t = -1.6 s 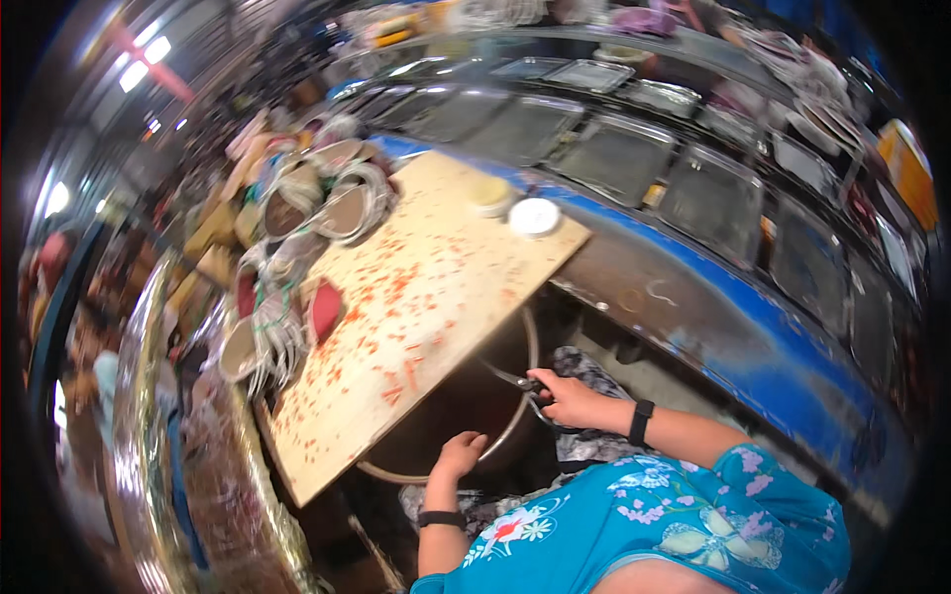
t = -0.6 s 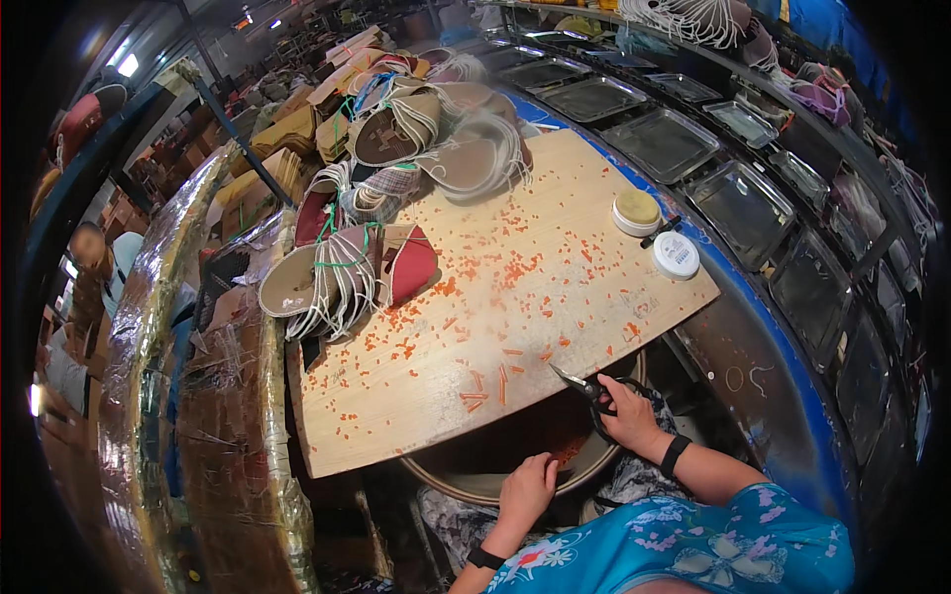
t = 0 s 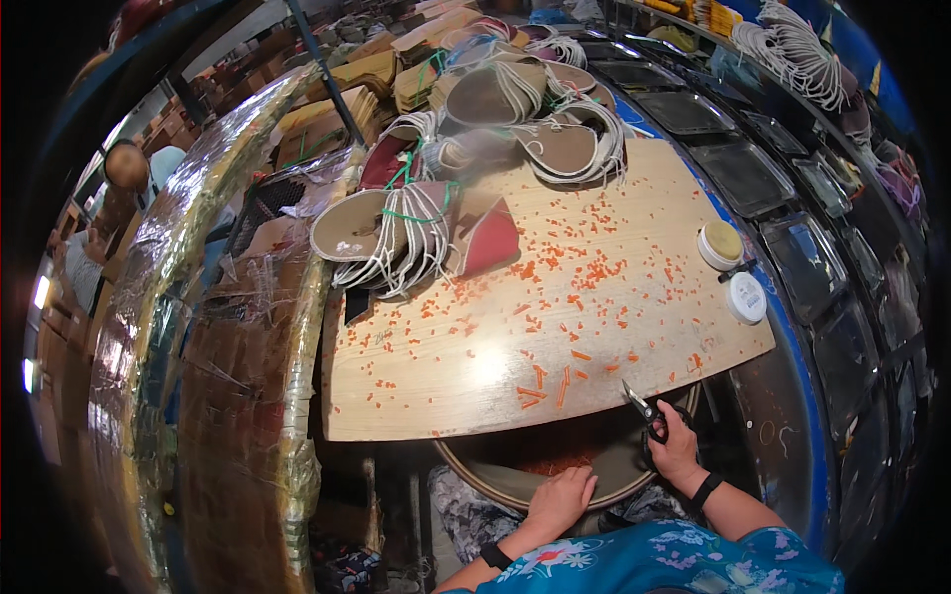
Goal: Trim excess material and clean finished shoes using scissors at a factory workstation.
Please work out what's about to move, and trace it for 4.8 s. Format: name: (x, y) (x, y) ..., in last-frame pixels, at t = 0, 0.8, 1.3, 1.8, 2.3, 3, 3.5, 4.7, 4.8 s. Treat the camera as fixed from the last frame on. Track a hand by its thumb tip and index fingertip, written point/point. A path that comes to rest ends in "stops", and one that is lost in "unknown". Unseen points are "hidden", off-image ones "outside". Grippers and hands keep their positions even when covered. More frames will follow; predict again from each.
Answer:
green-tied bundle of shoe uppers with white label: (382, 233) (382, 233) (400, 256) (411, 246) (415, 250) (416, 245) (396, 238) (407, 233) (408, 233)
left hand: (594, 479)/(588, 472) (346, 306)/(346, 318) (442, 259)/(430, 250) (455, 270)/(445, 259) (469, 263)/(458, 250) (466, 264)/(455, 250) (381, 274)/(363, 297) (432, 266)/(425, 247) (434, 268)/(427, 249)

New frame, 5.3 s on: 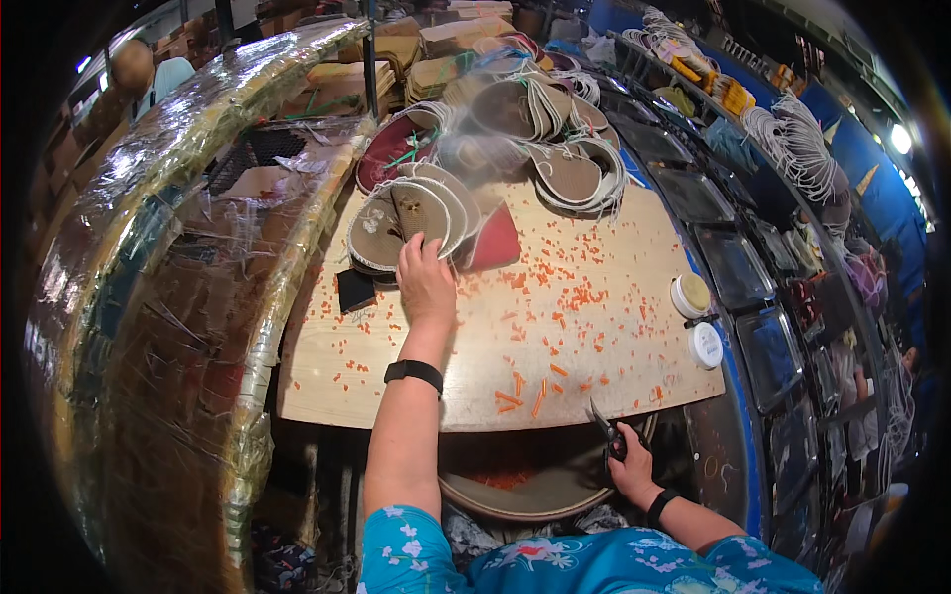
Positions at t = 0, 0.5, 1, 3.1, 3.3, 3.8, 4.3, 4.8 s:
black-handled scissors: (611, 434) (609, 435) (608, 435) (599, 423) (595, 421) (595, 435) (633, 321) (638, 310)
green-tied bundle of shoe uppers with white label: (412, 221) (409, 221) (404, 220) (443, 228) (443, 228) (443, 228) (427, 210) (422, 217)
left hand: (443, 261)/(437, 240) (403, 255)/(383, 257) (381, 250)/(381, 247) (800, 591)/(816, 567) (800, 587)/(811, 569) (442, 346)/(440, 320) (433, 234)/(418, 196) (434, 250)/(409, 204)
right hand: (613, 458)/(621, 425) (609, 457)/(620, 426) (609, 458)/(621, 426) (602, 449)/(611, 421) (602, 446)/(609, 418) (597, 459)/(608, 428) (640, 341)/(645, 312) (642, 329)/(647, 301)

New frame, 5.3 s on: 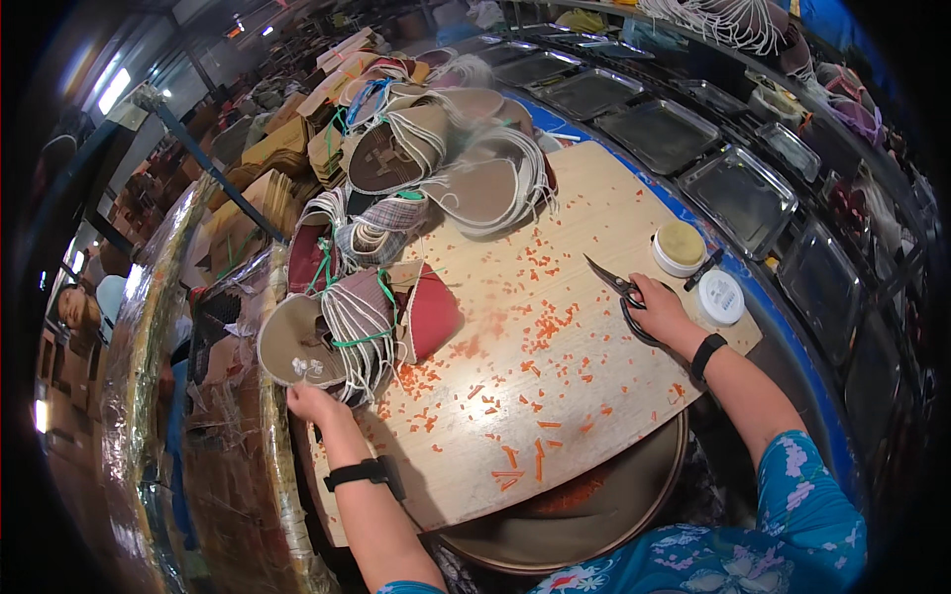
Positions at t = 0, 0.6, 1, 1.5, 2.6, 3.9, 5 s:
black-handled scissors: (624, 290) (622, 292) (626, 292) (631, 286) (617, 442) (594, 499) (598, 500)
green-tied bundle of shoe uppers with white label: (330, 336) (328, 334) (303, 273) (331, 274) (338, 265) stops
left hand: (293, 377)/(295, 372) (354, 353)/(332, 349) (325, 297)/(310, 277) (402, 319)/(378, 296) (569, 585)/(557, 562) (520, 593)/(499, 583) outside/(492, 589)
right hand: (632, 309)/(634, 278) (625, 306)/(629, 279) (629, 308)/(634, 281) (638, 302)/(639, 270) (621, 464)/(612, 433) (618, 513)/(598, 486) (616, 510)/(596, 483)

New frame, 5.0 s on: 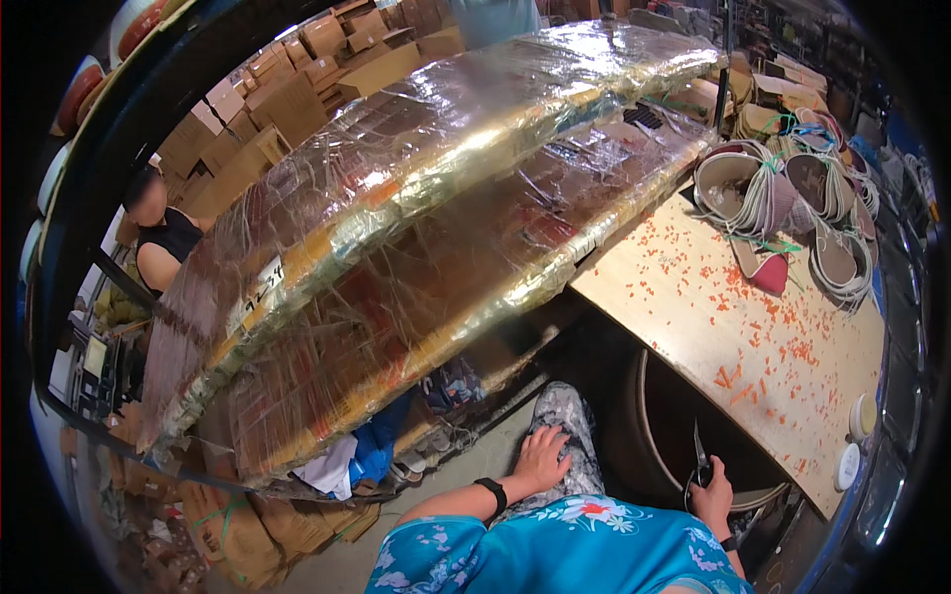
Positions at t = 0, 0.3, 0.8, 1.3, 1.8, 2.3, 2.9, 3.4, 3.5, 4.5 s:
black-handled scissors: (701, 468) (774, 400) (708, 453) (711, 469) (713, 468) (715, 468) (725, 472) hidden hidden (739, 452)
right hand: (697, 487)/(717, 456) (762, 421)/(776, 388) (705, 475)/(720, 443) (707, 489)/(727, 458) (708, 487)/(727, 458) (707, 487)/(729, 458) (709, 493)/(738, 467) unknown

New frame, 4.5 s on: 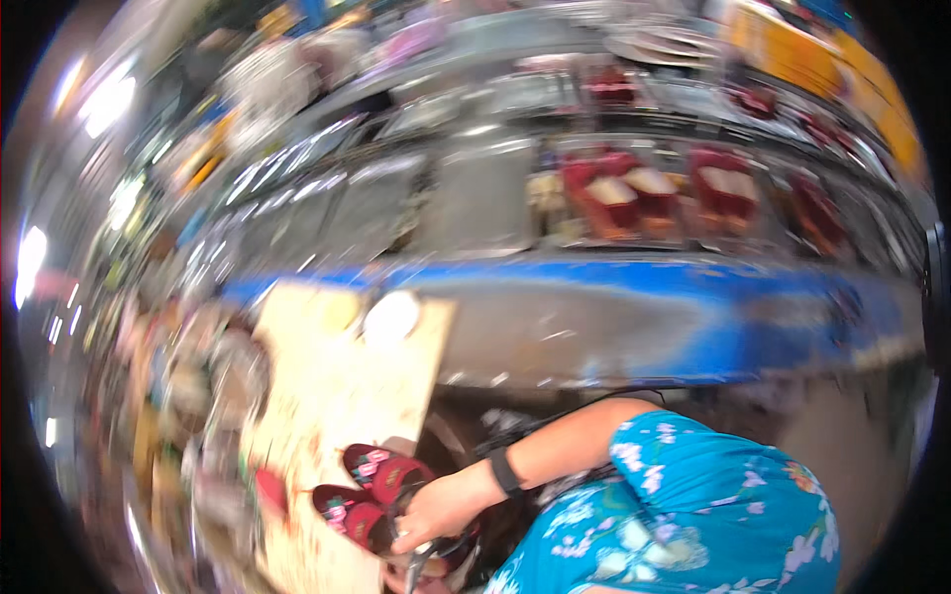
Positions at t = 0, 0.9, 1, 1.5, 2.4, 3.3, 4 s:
black-handled scissors: (419, 558) (449, 492) (453, 516) (445, 501) (416, 541) (433, 547) (468, 562)
pair of maroon embroidered shoes with orange soles: (380, 499) (425, 539) (424, 545) (417, 551) outside outside outside
left hand: (395, 572)/(390, 560) (431, 571)/(427, 573) (452, 550)/(441, 567) (435, 557)/(430, 570) outside outside/(439, 584) outside
right hand: (434, 533)/(408, 547) (469, 501)/(441, 482) (472, 519)/(438, 505) (467, 511)/(434, 493) (450, 557)/(410, 536) (453, 568)/(435, 545) (495, 564)/(466, 552)

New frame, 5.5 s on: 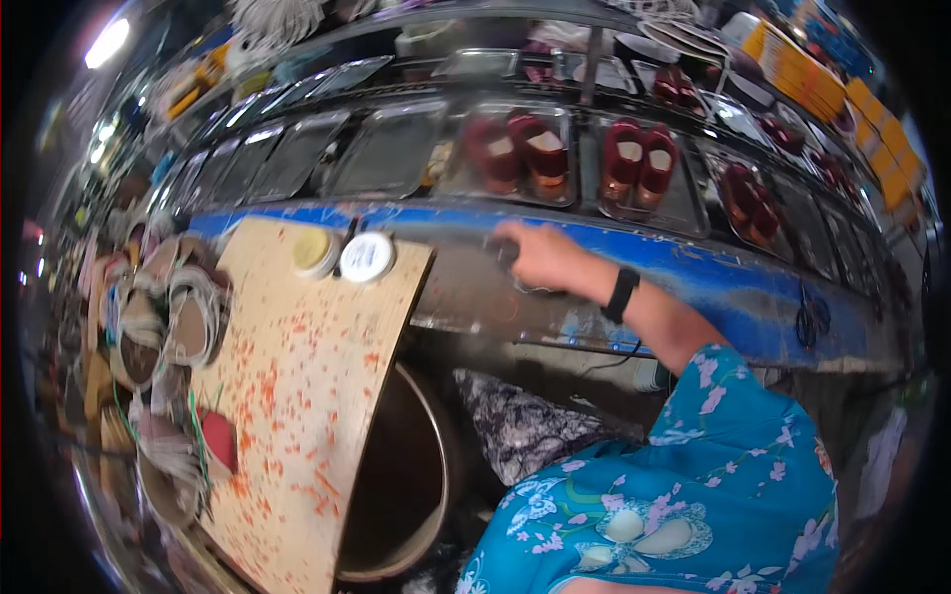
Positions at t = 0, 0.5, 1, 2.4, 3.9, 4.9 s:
black-handled scissors: (505, 252) (513, 153) (451, 194) (375, 448) (369, 526) (412, 539)
pair of maroon embroidered shoes with orange soles: (517, 153) (503, 149) (389, 208) (352, 517) outside hidden
left hand: outside (391, 516)/(381, 506) (401, 509)/(393, 495) (364, 535)/(353, 528) outside/(381, 577) unknown
right hand: (518, 267)/(503, 239) (528, 160)/(500, 126) (436, 210)/(422, 159) (385, 454)/(350, 437) (393, 541)/(362, 518) (443, 547)/(410, 528)

